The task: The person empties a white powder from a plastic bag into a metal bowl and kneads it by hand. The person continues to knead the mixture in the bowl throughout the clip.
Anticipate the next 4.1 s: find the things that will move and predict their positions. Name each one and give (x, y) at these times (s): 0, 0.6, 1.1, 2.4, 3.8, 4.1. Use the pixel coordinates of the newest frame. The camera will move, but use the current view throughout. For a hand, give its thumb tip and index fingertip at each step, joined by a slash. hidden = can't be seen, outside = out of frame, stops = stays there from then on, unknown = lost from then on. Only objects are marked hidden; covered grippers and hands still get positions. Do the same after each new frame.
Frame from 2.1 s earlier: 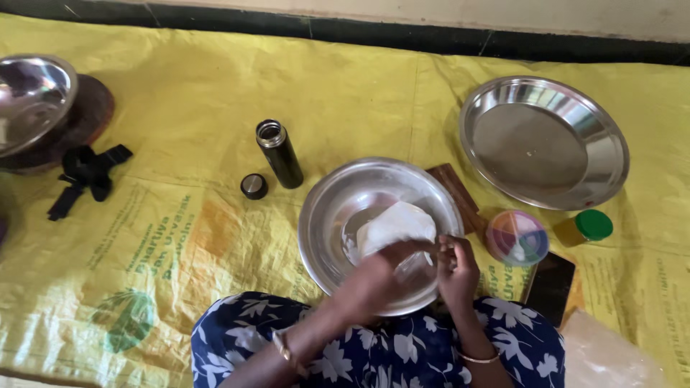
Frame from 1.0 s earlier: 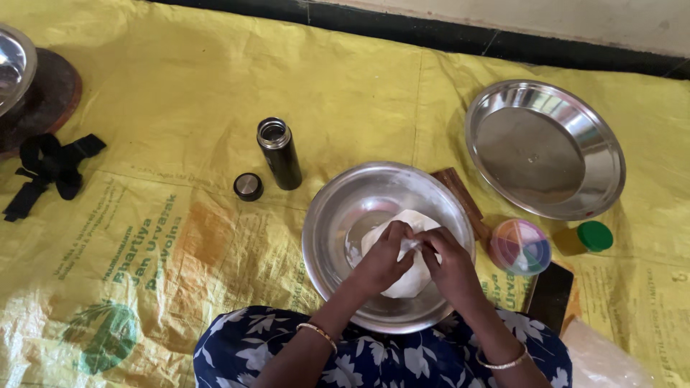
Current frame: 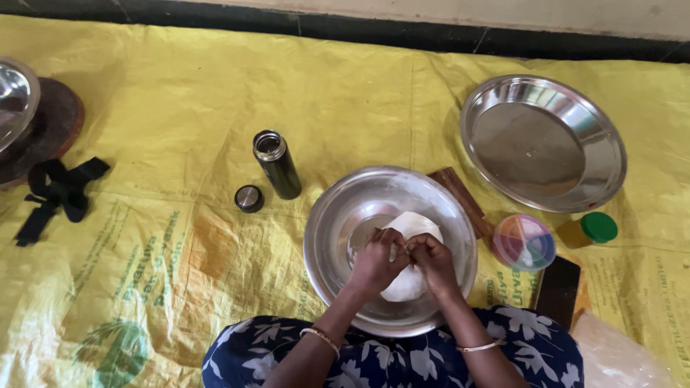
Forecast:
large translucent plastic carrier bag: (410, 255) (408, 253) (402, 243) (408, 248) (385, 254) (387, 250)
left hand: (403, 255)/(400, 243) (390, 252)/(390, 240) (415, 264)/(409, 250) (370, 223)/(368, 220) (370, 234)/(373, 225) (357, 226)/(363, 232)
right hand: (412, 246)/(408, 246) (401, 251)/(402, 241) (426, 265)/(423, 262) (461, 227)/(469, 208) (405, 230)/(403, 222) (436, 220)/(426, 211)

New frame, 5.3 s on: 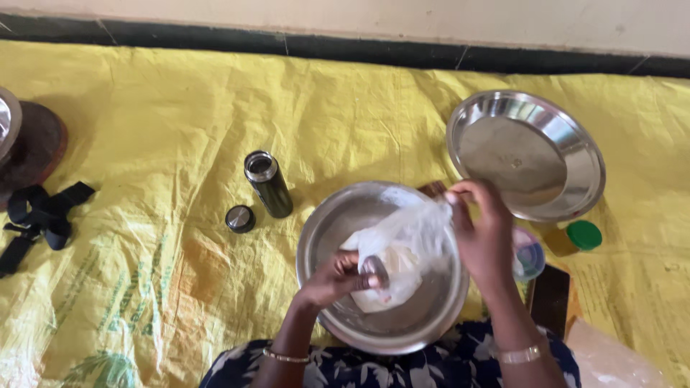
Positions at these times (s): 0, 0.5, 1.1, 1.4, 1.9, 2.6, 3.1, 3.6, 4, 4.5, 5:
large translucent plastic carrier bag: (397, 257) (394, 269) (390, 261) (395, 266) (407, 254) (413, 255) (407, 256) (406, 254) (410, 238) (401, 122) (368, 135)
small plastic bag of white flour: hidden hidden hidden hidden (438, 230) (426, 228) (409, 229) (441, 221) (528, 207) (459, 257) (420, 276)
left hand: (377, 280)/(382, 273) (377, 321)/(380, 321) (389, 290)/(408, 287) (357, 230)/(375, 238) (393, 249)/(389, 222) (391, 247)/(385, 220) (407, 261)/(374, 202) (390, 233)/(382, 227) (384, 229)/(383, 231) (362, 65)/(360, 72) (339, 135)/(335, 141)
right hand: (449, 197)/(453, 189) (390, 278)/(382, 272) (385, 285)/(376, 276) (392, 262)/(385, 251) (461, 217)/(465, 204) (433, 225)/(436, 209) (420, 227)/(416, 217) (461, 203)/(463, 194) (573, 193)/(592, 192) (480, 245)/(486, 243) (439, 270)/(440, 267)

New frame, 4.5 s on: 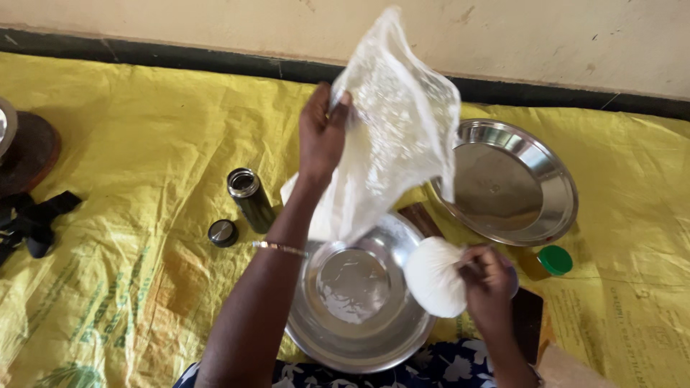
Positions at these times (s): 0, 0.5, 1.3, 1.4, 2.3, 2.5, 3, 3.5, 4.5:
large translucent plastic carrier bag: (379, 145) (354, 157) (335, 152) stops
small plastic bag of white flour: (438, 277) (401, 295) (375, 277) (375, 278) (376, 284) (374, 284) (371, 287) (373, 288) (368, 292)
left hand: (348, 93)/(346, 100) (328, 156)/(325, 161) (366, 288)/(372, 256) (369, 288)/(372, 262) (363, 273)/(366, 253) (361, 275)/(362, 249) (366, 277)/(369, 267) (373, 278)/(373, 271) (370, 279)/(367, 277)
right hand: (458, 266)/(463, 264) (419, 291)/(421, 287) (385, 288)/(390, 255) (384, 291)/(390, 260) (391, 288)/(392, 269) (385, 284)/(384, 268) (379, 280)/(379, 268) (383, 282)/(382, 270) (386, 288)/(381, 276)

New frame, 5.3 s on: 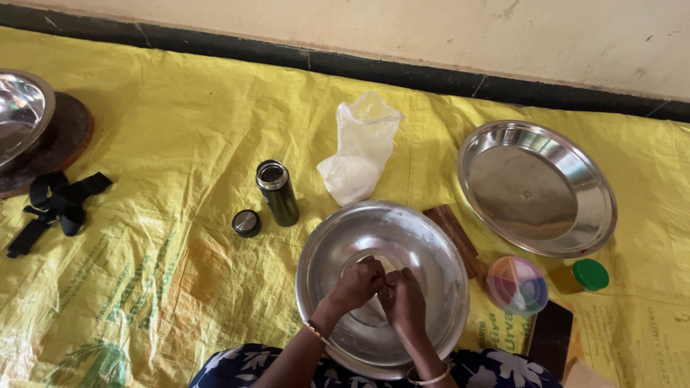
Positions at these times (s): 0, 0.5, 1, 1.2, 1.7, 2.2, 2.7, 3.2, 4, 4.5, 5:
right hand: (380, 289)/(387, 284) (383, 287)/(386, 285) (382, 285)/(386, 285) (383, 290)/(386, 283) (384, 284)/(389, 278) (378, 286)/(381, 275) (392, 282)/(390, 276) (389, 284)/(385, 276) (389, 287)/(391, 279) (387, 290)/(390, 285) (389, 293)/(387, 277)

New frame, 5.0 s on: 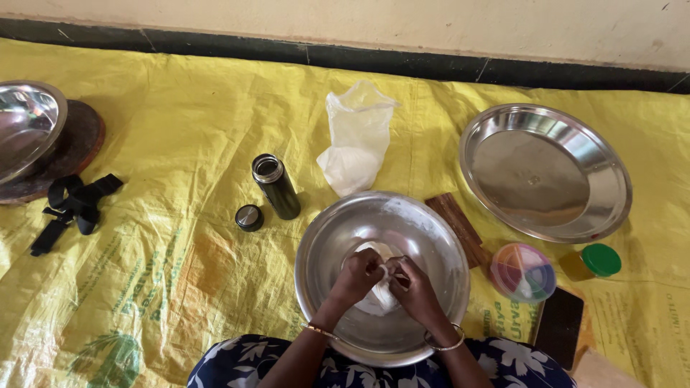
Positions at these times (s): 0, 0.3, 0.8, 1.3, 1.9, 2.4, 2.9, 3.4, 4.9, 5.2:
small plastic bag of white flour: (379, 277) (381, 277) (380, 278) (390, 269) (388, 269) (383, 266) (384, 266) (382, 266) (384, 260) (382, 260)
left hand: (380, 269)/(377, 263) (370, 251)/(372, 258) (387, 275)/(382, 256) (368, 263)/(367, 253) (375, 252)/(371, 243) (366, 239)/(355, 223) (368, 232)/(364, 230) (373, 241)/(376, 229) (362, 246)/(353, 227) (349, 244)/(354, 237)
right hand: (388, 281)/(386, 265) (390, 276)/(385, 264) (391, 272)/(384, 259) (410, 260)/(409, 254) (406, 256)/(407, 248) (406, 248)/(402, 232) (429, 288)/(419, 279) (399, 252)/(389, 237) (414, 224)/(415, 212) (401, 238)/(401, 205)

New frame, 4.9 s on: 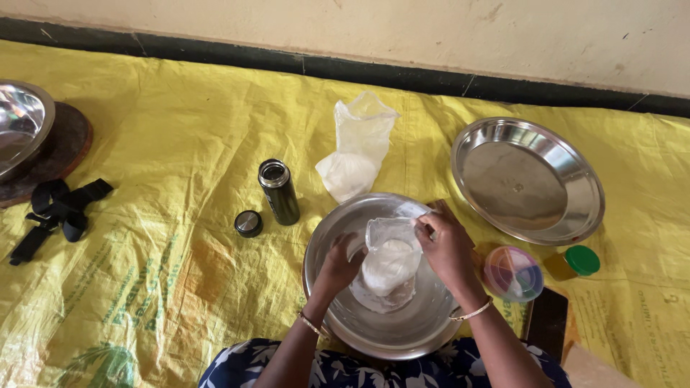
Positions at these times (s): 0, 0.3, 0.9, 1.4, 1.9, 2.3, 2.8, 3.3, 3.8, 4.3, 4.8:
small plastic bag of white flour: (390, 259) (389, 259) (392, 264) (380, 214) (377, 240) (381, 255) (381, 260) (386, 260) (381, 251) (374, 243) (377, 244)
left hand: (364, 248)/(355, 229) (352, 246)/(357, 239) (356, 241)/(356, 234) (320, 245)/(359, 219) (363, 244)/(351, 219) (380, 255)/(357, 219) (390, 259)/(367, 215) (385, 261)/(381, 225) (382, 248)/(371, 216) (378, 234)/(362, 211) (379, 240)/(364, 210)
right hand: (418, 224)/(419, 213) (406, 238)/(407, 207) (410, 252)/(400, 241) (418, 195)/(410, 191) (430, 231)/(431, 218) (426, 274)/(425, 259) (413, 309)/(406, 292) (420, 303)/(414, 286) stops

